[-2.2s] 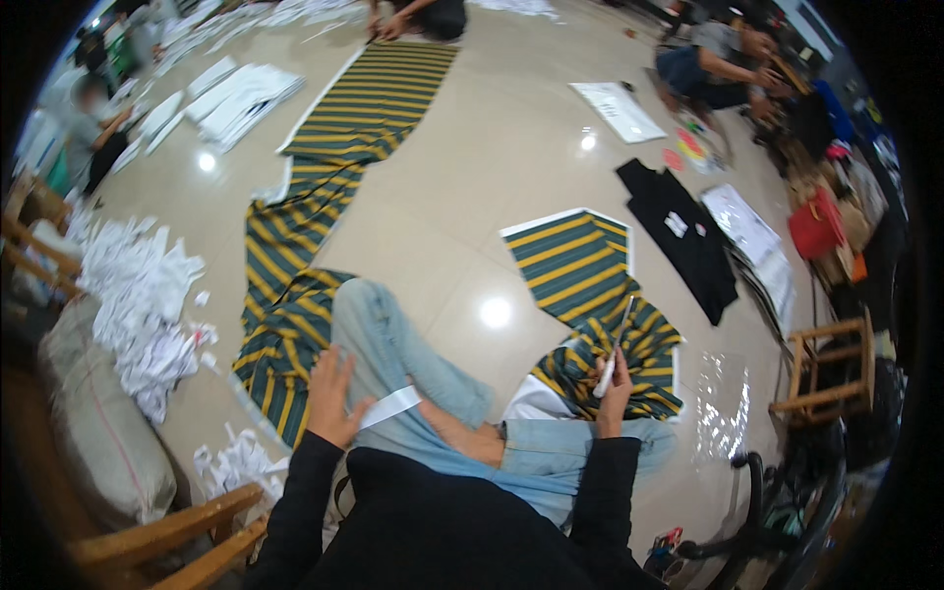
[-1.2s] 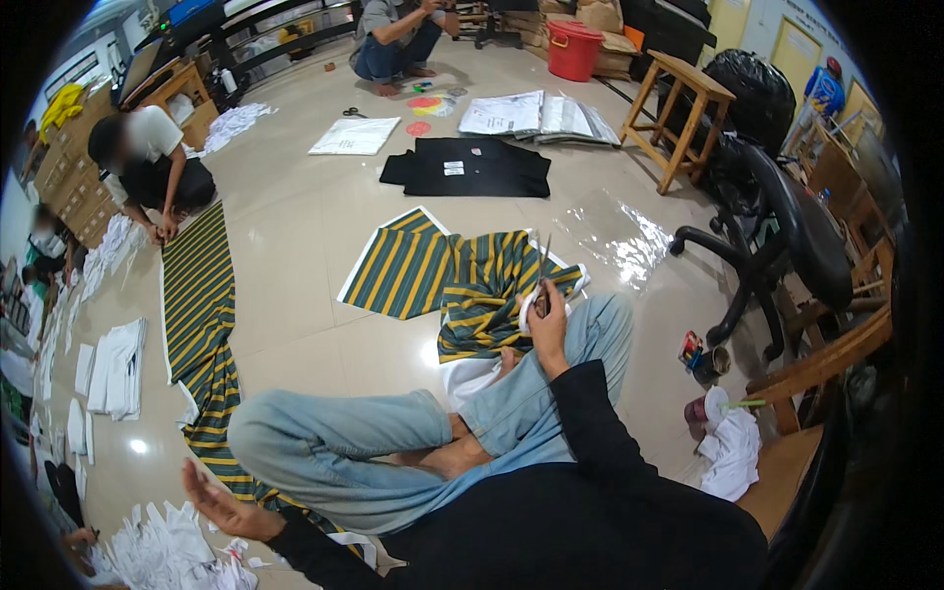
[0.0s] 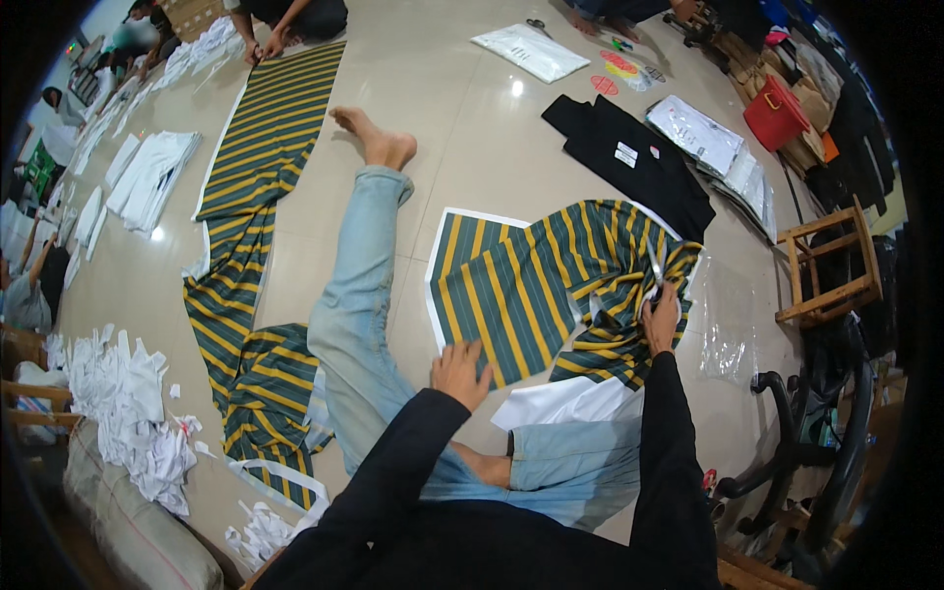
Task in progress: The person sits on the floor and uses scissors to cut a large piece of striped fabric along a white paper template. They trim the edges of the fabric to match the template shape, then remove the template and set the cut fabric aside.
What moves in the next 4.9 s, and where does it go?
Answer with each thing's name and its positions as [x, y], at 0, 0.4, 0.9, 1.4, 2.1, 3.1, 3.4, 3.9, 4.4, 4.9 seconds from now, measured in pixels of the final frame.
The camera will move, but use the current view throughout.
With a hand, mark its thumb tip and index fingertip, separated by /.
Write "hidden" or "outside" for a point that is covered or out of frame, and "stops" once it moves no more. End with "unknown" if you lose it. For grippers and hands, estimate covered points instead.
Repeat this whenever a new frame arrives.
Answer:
white-handled scissors: [658, 283] [589, 327] [597, 282] [657, 305] [647, 309] [516, 377] [515, 378] [514, 378] [520, 357] [518, 358]
green and yellow striped fabric piece: [563, 288] [559, 291] [561, 280] [593, 302] [611, 290] stops
left hand: [489, 361]/[478, 332] [471, 231]/[453, 208] [498, 238]/[479, 202] [529, 310]/[519, 272] [501, 297]/[488, 284] [509, 337]/[503, 331] [511, 338]/[505, 331] [509, 339]/[504, 333] stops
right hand: [648, 304]/[666, 281] [590, 354]/[604, 328] [589, 304]/[605, 279] [648, 324]/[664, 308] [623, 326]/[642, 304] [511, 394]/[517, 372] [508, 393]/[518, 371] [505, 394]/[514, 374] [512, 367]/[519, 349] [508, 365]/[517, 347]

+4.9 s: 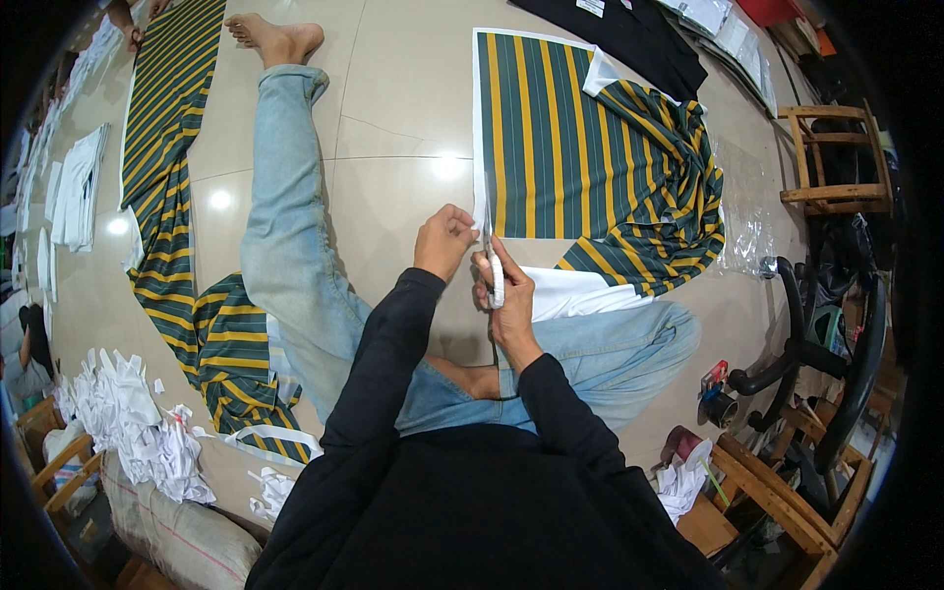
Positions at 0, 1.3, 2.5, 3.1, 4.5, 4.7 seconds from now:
white-handled scissors: [491, 251] [491, 188] [494, 143] [491, 123] [489, 76] [488, 67]
right hand: [480, 262]/[489, 237] [483, 200]/[491, 180] [488, 152]/[493, 138] [486, 127]/[490, 117] [479, 76]/[487, 72] [480, 67]/[486, 63]

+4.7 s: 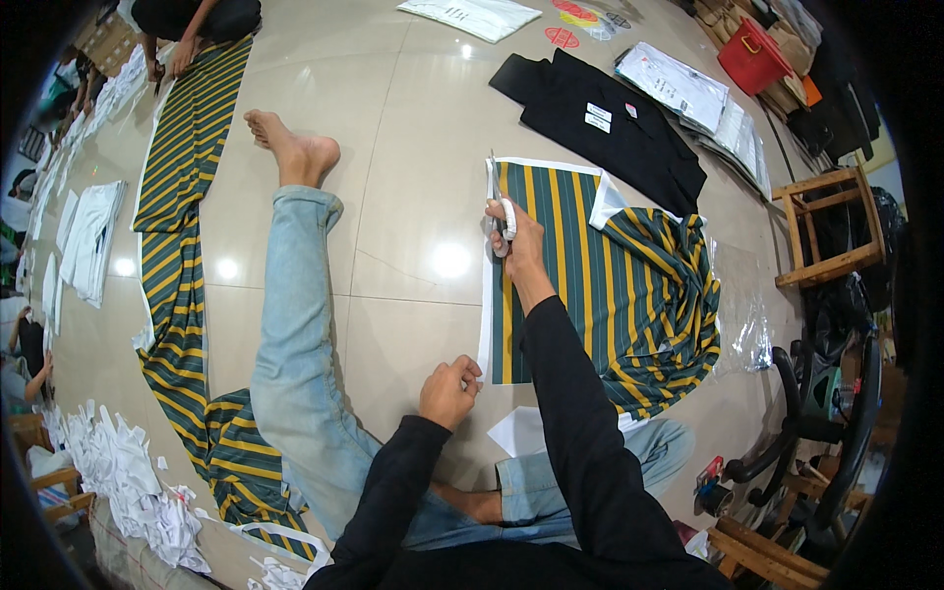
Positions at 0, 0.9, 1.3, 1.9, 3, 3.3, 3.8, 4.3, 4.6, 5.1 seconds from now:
white-handled scissors: [500, 202] [634, 304] [695, 327] [465, 359] [528, 283] [494, 338] [522, 331] [537, 190] [565, 264] [510, 454]
green and yellow striped fabric piece: [609, 291] [599, 285] [606, 284] [433, 367] [447, 342] [441, 326] [465, 268] [482, 219] [498, 226] [502, 232]
white trimmed strip: [487, 277] [177, 526] hidden hidden hidden hidden hidden hidden hidden hidden
left hand: [476, 382]/[472, 375] [165, 522]/[161, 519] [463, 316]/[464, 271] [507, 489]/[505, 458] [458, 368]/[438, 328] [439, 261]/[419, 238] [438, 269]/[421, 231] [444, 160]/[433, 136] [434, 309]/[424, 273] [458, 385]/[457, 392]
right hand: [492, 204]/[498, 195] [632, 313]/[645, 297] [677, 329]/[700, 327] [501, 382]/[484, 353] [522, 321]/[533, 288] [511, 365]/[515, 336] [534, 358]/[539, 324] [551, 228]/[561, 199] [570, 289]/[581, 259] [522, 470]/[514, 440]

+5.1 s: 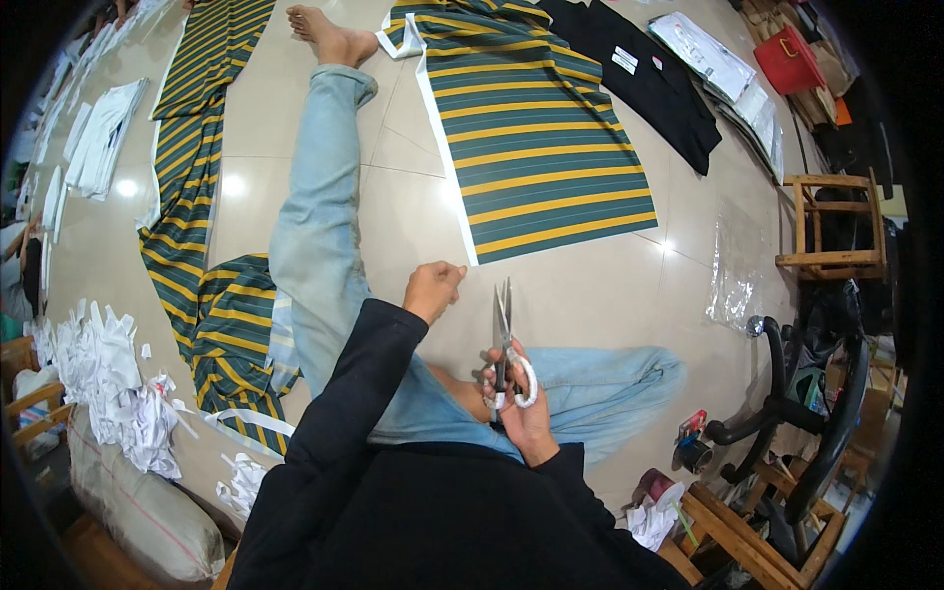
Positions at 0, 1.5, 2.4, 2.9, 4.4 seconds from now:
white-handled scissors: [507, 345] [492, 312] [491, 302] [490, 279] [475, 233]
right hand: [518, 361]/[512, 334] [492, 329]/[493, 299] [485, 314]/[488, 287] [486, 290]/[487, 266] [470, 241]/[473, 223]

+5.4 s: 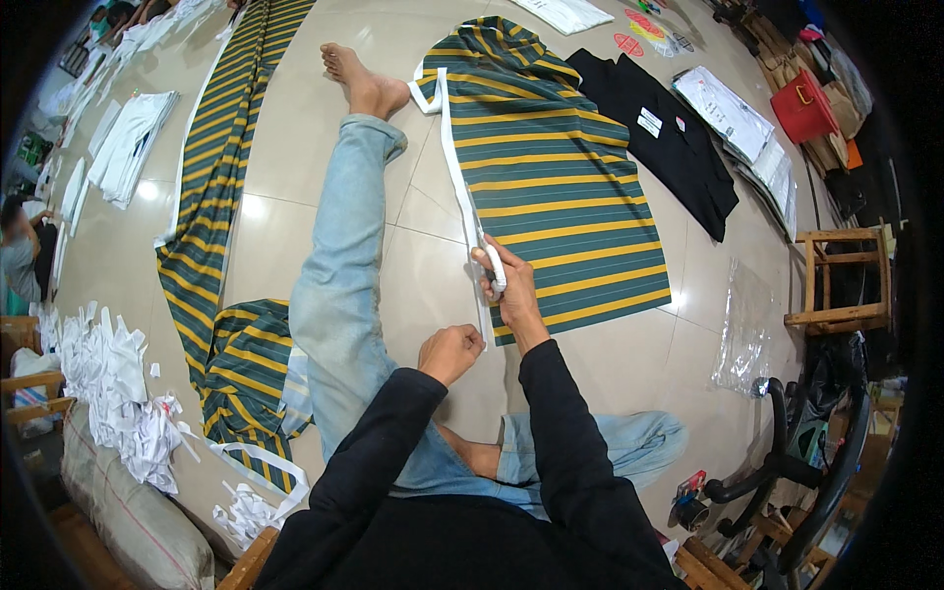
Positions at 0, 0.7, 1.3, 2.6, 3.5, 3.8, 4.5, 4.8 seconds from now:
white-handled scissors: [487, 248] [479, 228] [477, 200] [619, 283] [631, 185] [573, 317] [492, 373] [496, 339]
green and yellow striped fabric piece: [546, 184] [545, 185] [546, 183] [543, 206] [555, 211] [581, 230] [574, 240] [572, 241]
left hand: [480, 344]/[475, 346] [483, 349]/[478, 347] [483, 349]/[477, 349] [465, 298]/[459, 255] [509, 107]/[496, 77] [505, 307]/[488, 280] [464, 326]/[459, 326] [471, 334]/[465, 333]
right hand: [476, 255]/[482, 237] [468, 231]/[475, 217] [467, 201]/[471, 192] [610, 306]/[633, 282] [625, 211]/[641, 192] [561, 339]/[587, 314] [495, 389]/[495, 361] [492, 350]/[498, 324]

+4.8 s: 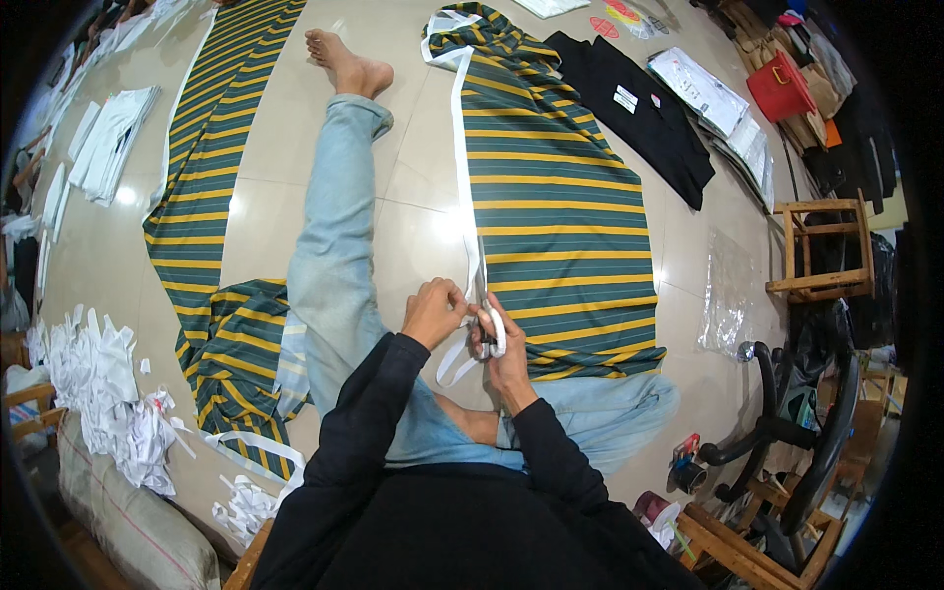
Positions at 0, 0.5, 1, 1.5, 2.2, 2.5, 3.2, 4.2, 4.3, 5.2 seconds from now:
white-handled scissors: [487, 305] [485, 298] [487, 288] [486, 267] [485, 241] [483, 241] [481, 217] [479, 184] [479, 177] [544, 207]
left hand: [461, 303]/[454, 302] [460, 308]/[456, 307] [459, 310]/[454, 309] [459, 313]/[454, 312] [459, 317]/[456, 315] [459, 320]/[456, 317] [459, 323]/[456, 321] [457, 327]/[456, 325] [457, 328]/[456, 325] [455, 321]/[452, 318]
right hand: [483, 316]/[487, 292] [480, 311]/[486, 287] [483, 298]/[487, 278] [480, 276]/[485, 257] [480, 250]/[484, 232] [476, 249]/[481, 232] [472, 221]/[477, 207] [473, 185]/[475, 177] [475, 176]/[474, 170] [533, 230]/[549, 197]

